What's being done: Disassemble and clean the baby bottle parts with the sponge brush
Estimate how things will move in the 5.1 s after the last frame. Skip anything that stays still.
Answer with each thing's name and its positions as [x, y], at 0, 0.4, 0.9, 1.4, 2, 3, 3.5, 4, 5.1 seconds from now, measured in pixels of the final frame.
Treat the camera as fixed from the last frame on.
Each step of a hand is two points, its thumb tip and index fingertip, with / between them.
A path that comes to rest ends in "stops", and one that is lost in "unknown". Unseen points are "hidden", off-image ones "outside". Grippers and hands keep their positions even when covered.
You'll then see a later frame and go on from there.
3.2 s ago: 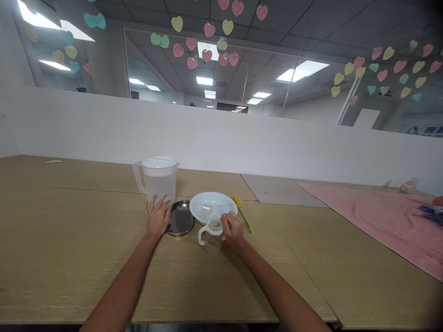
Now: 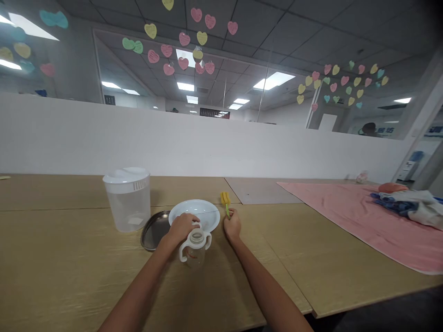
yellow sponge brush with green handle: [227, 207] [226, 206] [226, 207] [225, 208] [225, 207] [226, 207] [227, 193] [207, 205] [201, 214]
clear bottle nipple with straw: hidden hidden hidden hidden hidden [186, 214] [182, 204] [182, 204] [161, 201]
left hand: [198, 225]/[200, 223] [195, 230]/[195, 231] [188, 217]/[188, 220] [183, 222]/[190, 222] [202, 228]/[206, 230] [194, 214]/[188, 207] [184, 206]/[170, 197] [183, 206]/[173, 197] [163, 204]/[152, 200]
right hand: [229, 217]/[228, 210] [228, 218]/[227, 211] [228, 218]/[227, 211] [228, 218]/[227, 211] [227, 219]/[225, 211] [228, 219]/[226, 211] [229, 207]/[228, 197] [217, 216]/[207, 210] [215, 219]/[207, 215]

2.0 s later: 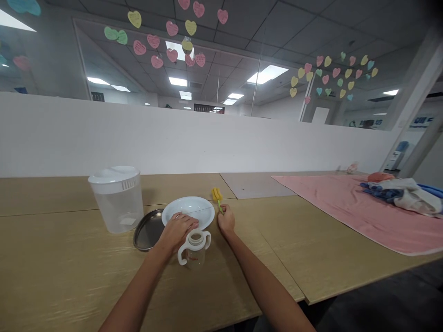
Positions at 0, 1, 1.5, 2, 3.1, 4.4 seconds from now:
yellow sponge brush with green handle: [219, 203] [219, 203] [219, 188] [198, 202] [191, 211] [201, 203]
clear bottle nipple with straw: hidden [179, 211] [175, 202] [174, 202] [152, 199] hidden
left hand: [196, 224]/[200, 226] [187, 211]/[181, 204] [177, 204]/[162, 195] [175, 204]/[165, 195] [153, 203]/[143, 199] [189, 215]/[185, 208]
right hand: [222, 214]/[220, 207] [223, 214]/[221, 206] [223, 203]/[222, 193] [211, 212]/[201, 207] [209, 215]/[201, 212] [213, 211]/[208, 206]

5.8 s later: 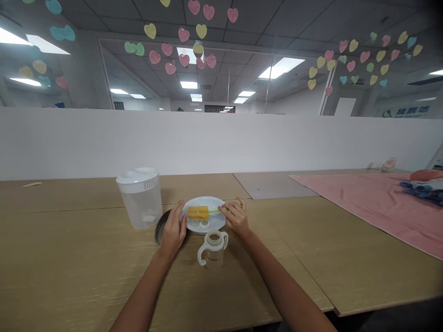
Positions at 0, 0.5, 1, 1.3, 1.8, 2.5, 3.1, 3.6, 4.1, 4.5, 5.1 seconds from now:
yellow sponge brush with green handle: [213, 211] [213, 209] [213, 208] [215, 205] [221, 200] [214, 212] [213, 208] [214, 203] [214, 203] [214, 204] [218, 205]
clear dome bottle cap: [188, 211] [194, 210] [192, 212] [182, 208] [172, 216] [187, 219] [187, 215] [185, 212] [171, 218] [170, 219] [173, 216]
left hand: [186, 218]/[186, 204] [192, 220]/[192, 205] [188, 217]/[188, 206] [180, 213]/[179, 204] [170, 218]/[171, 209] [190, 219]/[190, 221] [192, 220]/[191, 219] [185, 215]/[186, 212] [165, 216]/[171, 214] [168, 221]/[172, 215] [205, 227]/[210, 226]
right hand: [228, 210]/[218, 209] [226, 210]/[218, 207] [227, 209]/[219, 207] [229, 207]/[221, 204] [233, 204]/[227, 201] [222, 209]/[215, 211] [226, 207]/[217, 207] [228, 205]/[219, 204] [228, 206]/[220, 204] stops

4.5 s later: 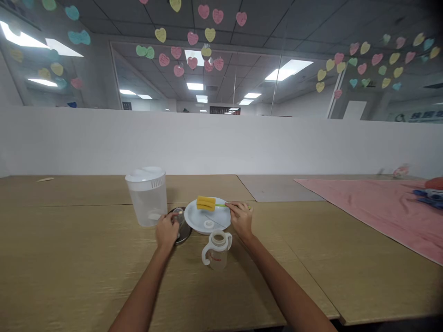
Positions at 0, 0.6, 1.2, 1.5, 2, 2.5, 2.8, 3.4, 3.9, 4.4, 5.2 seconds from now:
yellow sponge brush with green handle: [219, 205] [222, 206] [222, 207] [221, 208] [217, 216] [223, 208] [224, 207] [224, 208] [225, 207] [226, 208] [228, 204]
clear baby bottle with white handles: [218, 251] [218, 251] [218, 251] [218, 251] [218, 251] [218, 251] [218, 251] [218, 251] [220, 249] [226, 248] [235, 255]
white bottle screw ring: [209, 224] [207, 225] [205, 225] [202, 218] [197, 216] [186, 213] [173, 217] [174, 221] [175, 226] stops
left hand: [173, 220]/[177, 214] [210, 228]/[214, 227] [211, 229]/[209, 222] [204, 222]/[204, 216] [199, 218]/[196, 205] [189, 212]/[187, 205] [177, 212]/[175, 208] [179, 214]/[175, 210] [220, 254]/[223, 240] [229, 249]/[228, 228] [243, 270]/[238, 239]
right hand: [233, 207]/[225, 205] [237, 209]/[227, 207] [237, 209]/[227, 207] [237, 211]/[227, 208] [231, 214]/[222, 213] [238, 212]/[230, 208] [239, 212]/[231, 208] stops

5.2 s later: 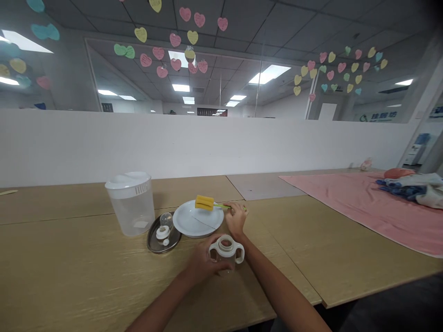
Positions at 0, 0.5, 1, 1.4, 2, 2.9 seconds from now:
clear baby bottle with white handles: [226, 255] [231, 254] [200, 230] [176, 216] [172, 213] [172, 216]
left hand: [233, 269]/[228, 239] [233, 263]/[229, 244] [203, 238]/[188, 221] [183, 221]/[176, 210] [174, 221]/[184, 211] [174, 223]/[185, 212]
right hand: [231, 210]/[223, 206] [230, 211]/[222, 207] [230, 208]/[222, 205] [222, 208]/[215, 201] [225, 207]/[217, 202] [227, 206]/[219, 202]

